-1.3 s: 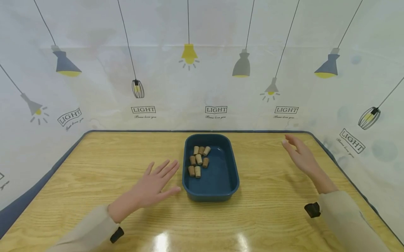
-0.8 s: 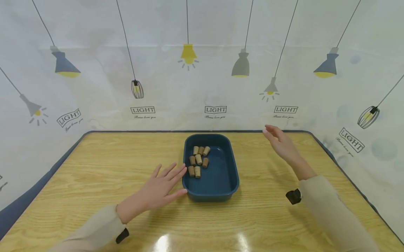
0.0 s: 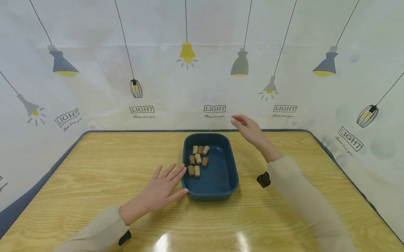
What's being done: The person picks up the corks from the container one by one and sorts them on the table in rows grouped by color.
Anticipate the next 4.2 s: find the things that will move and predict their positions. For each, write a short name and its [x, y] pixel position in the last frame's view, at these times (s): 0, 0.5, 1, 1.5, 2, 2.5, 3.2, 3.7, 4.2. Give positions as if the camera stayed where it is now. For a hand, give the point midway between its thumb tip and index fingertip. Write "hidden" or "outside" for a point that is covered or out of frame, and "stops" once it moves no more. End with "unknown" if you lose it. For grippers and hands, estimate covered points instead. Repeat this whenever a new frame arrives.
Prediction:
light tan cork: [206, 150] [206, 150] [206, 150] [206, 150] [206, 150] [206, 150] [206, 150] [206, 147] [206, 140]
right hand: [230, 118] [213, 120] [204, 128] [204, 136] [205, 144] [206, 146] [206, 149] [206, 145] [205, 139]

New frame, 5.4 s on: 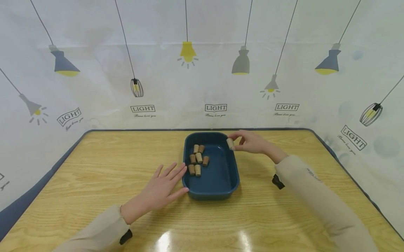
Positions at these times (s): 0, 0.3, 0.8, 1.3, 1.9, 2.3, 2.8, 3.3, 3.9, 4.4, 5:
light tan cork: [230, 143] [239, 144] [245, 151] [247, 153] stops
right hand: [229, 142] [237, 143] [243, 148] [246, 150] [247, 151] [247, 151] [247, 145] [232, 128] [203, 129] [194, 135] [195, 146]

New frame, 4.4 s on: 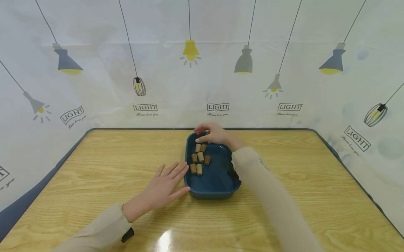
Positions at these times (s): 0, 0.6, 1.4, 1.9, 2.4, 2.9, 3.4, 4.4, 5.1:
light tan cork: [201, 157] [201, 157] [202, 157] [202, 156] [200, 150] [204, 143] [214, 146] [236, 145] [253, 147]
right hand: [196, 135] [197, 145] [201, 154] [202, 155] [200, 149] [204, 142] [212, 145] [233, 145] [250, 146]

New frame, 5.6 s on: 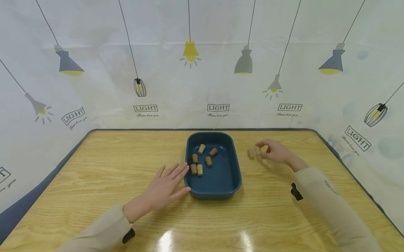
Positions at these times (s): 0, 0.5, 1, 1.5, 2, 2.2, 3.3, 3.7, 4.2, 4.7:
right hand: [256, 149] [258, 151] [259, 150] [259, 151] [259, 149] [258, 144] [208, 126] [200, 131] [198, 137] [198, 142]

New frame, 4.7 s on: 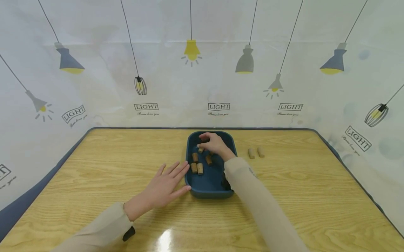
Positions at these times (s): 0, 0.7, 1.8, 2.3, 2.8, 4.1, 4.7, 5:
light tan cork: [201, 149] [202, 148] [203, 147] [204, 142] [207, 134] [234, 143] [257, 145] [266, 148]
right hand: [199, 141] [200, 144] [203, 147] [203, 141] [207, 134] [232, 142] [255, 144] [263, 146]

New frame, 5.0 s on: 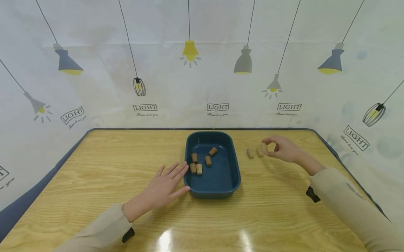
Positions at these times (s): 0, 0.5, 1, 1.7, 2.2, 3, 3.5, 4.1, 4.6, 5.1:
light tan cork: [264, 148] [272, 152] [274, 154] [271, 152] stops
right hand: [262, 146] [269, 150] [271, 152] [269, 149] [267, 149] [267, 150] [268, 147] [250, 128] [223, 118] [201, 125]

